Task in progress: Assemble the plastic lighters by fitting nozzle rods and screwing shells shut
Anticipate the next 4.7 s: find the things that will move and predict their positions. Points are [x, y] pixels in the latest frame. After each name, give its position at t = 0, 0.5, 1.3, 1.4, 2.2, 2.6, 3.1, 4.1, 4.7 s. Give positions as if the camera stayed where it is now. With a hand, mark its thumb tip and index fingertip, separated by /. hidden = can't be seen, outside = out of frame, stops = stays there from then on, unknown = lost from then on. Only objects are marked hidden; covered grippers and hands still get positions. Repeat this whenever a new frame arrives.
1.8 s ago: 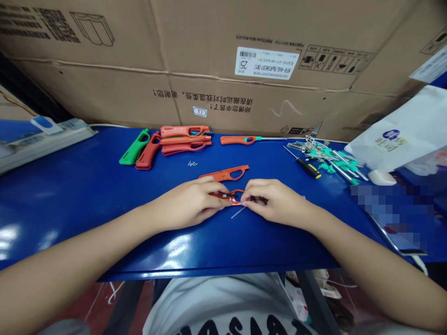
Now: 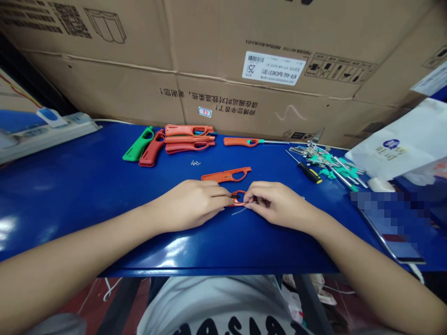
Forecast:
left hand: [224, 207]/[235, 205] [225, 207]/[240, 206] [224, 207]/[242, 206] [224, 207]/[242, 206] [224, 207]/[242, 207] [224, 207]/[244, 207] [223, 207]/[245, 207] [225, 207]/[242, 207] [225, 207]/[238, 208]

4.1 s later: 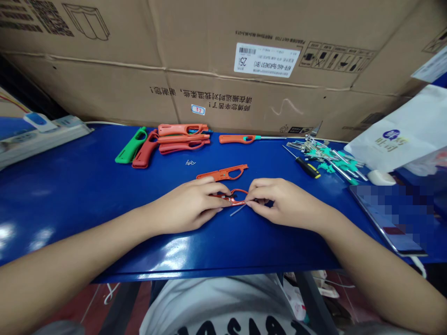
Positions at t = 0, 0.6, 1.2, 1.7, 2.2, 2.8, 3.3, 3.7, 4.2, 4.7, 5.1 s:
left hand: [221, 207]/[239, 206] [221, 207]/[235, 207] [221, 205]/[234, 207] [221, 206]/[234, 208] [222, 206]/[235, 207] [223, 206]/[233, 207] [223, 207]/[233, 206] [222, 208]/[230, 205] [217, 205]/[223, 204] [216, 203]/[223, 202] [216, 207]/[229, 200]
right hand: [251, 203]/[247, 208] [240, 205]/[234, 206] [241, 204]/[235, 206] [241, 204]/[234, 206] [242, 204]/[236, 205] [242, 204]/[236, 206] [241, 206]/[234, 207] [241, 207]/[232, 206] [242, 197]/[230, 193] [305, 151]/[298, 148] [308, 159]/[309, 154]

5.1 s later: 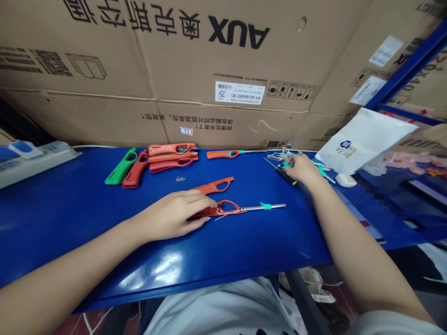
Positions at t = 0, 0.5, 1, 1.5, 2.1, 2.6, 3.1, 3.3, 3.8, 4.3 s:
orange lighter shell with nozzle rod: [219, 209] [219, 210] [218, 210] [217, 211] [221, 211] [218, 214] [213, 213] stops
green plastic trigger: hidden hidden [250, 181] [249, 187] [232, 201] [226, 209] [225, 208] [225, 208] [222, 209] [221, 210]
left hand: [206, 219]/[218, 211] [208, 217]/[220, 212] [207, 218]/[219, 209] [208, 219]/[216, 209] [218, 222]/[219, 224] [217, 223]/[220, 225] [204, 218]/[215, 208] [206, 217]/[216, 210] stops
right hand: [286, 168]/[287, 163] [273, 156]/[279, 158] [238, 182]/[243, 182] [253, 191]/[251, 186] [237, 206]/[244, 208] [235, 212]/[235, 213] [233, 211]/[233, 213] [232, 212]/[232, 214] [229, 211]/[232, 214] [228, 214]/[231, 216]

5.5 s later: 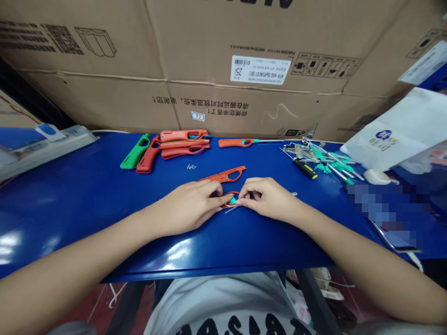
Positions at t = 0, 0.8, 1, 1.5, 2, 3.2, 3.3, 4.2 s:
small metal igniter with wire: hidden hidden hidden hidden hidden hidden [299, 152] [231, 202]
left hand: [220, 207]/[234, 199] [221, 205]/[235, 200] [222, 205]/[232, 202] [224, 205]/[231, 204] [222, 205]/[228, 207] [224, 208]/[230, 205] [225, 209]/[231, 205] [231, 200]/[232, 199]
right hand: [236, 200]/[240, 203] [246, 204]/[243, 204] [246, 208]/[245, 207] [253, 203]/[250, 204] [253, 204]/[251, 205] [298, 152]/[298, 156] [295, 151]/[298, 156] [234, 207]/[235, 205]

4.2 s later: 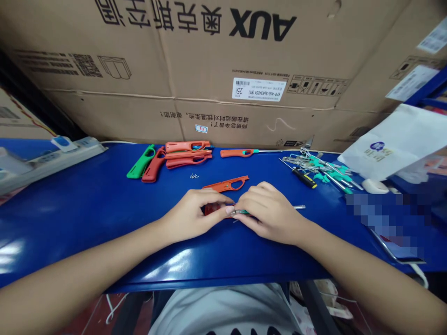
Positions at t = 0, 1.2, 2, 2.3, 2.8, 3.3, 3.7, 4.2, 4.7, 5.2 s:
small metal igniter with wire: [233, 211] [232, 201] [231, 206] stops
left hand: [233, 210]/[234, 208] [229, 200]/[224, 211] [232, 209]/[230, 210] [230, 209]/[228, 209] [231, 210]/[228, 211] [230, 214]/[228, 211] [233, 213]/[232, 212] [234, 214]/[233, 213] [233, 212]/[234, 210] [234, 212]/[234, 210]
right hand: [236, 216]/[237, 214] [244, 223]/[240, 219] [237, 213]/[239, 211] [238, 215]/[240, 212] [237, 213]/[241, 212] [237, 213]/[241, 213] [238, 213]/[242, 213] [237, 213]/[241, 212] [239, 209]/[241, 209] [237, 207]/[238, 209]

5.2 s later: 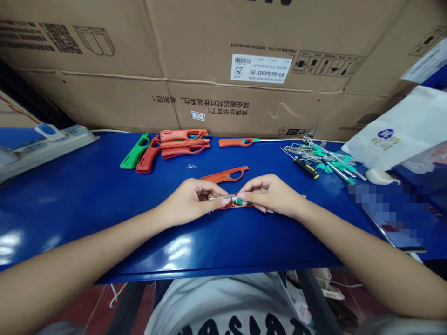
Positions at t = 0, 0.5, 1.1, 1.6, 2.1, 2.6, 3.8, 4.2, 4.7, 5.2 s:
left hand: [232, 204]/[233, 201] [232, 201]/[230, 199] [234, 201]/[230, 199] [232, 199]/[230, 197] [234, 200]/[231, 197] [234, 200]/[232, 197] [235, 201]/[231, 197] [230, 199]/[231, 196] [227, 205]/[229, 200] [224, 205]/[224, 205]
right hand: [235, 198]/[237, 200] [236, 197]/[240, 197] [236, 198]/[240, 197] [236, 196]/[241, 196] [236, 196]/[239, 197] [237, 197]/[238, 198] [237, 196]/[241, 197] [238, 196]/[241, 197] [239, 207]/[231, 200] [239, 208]/[232, 201]

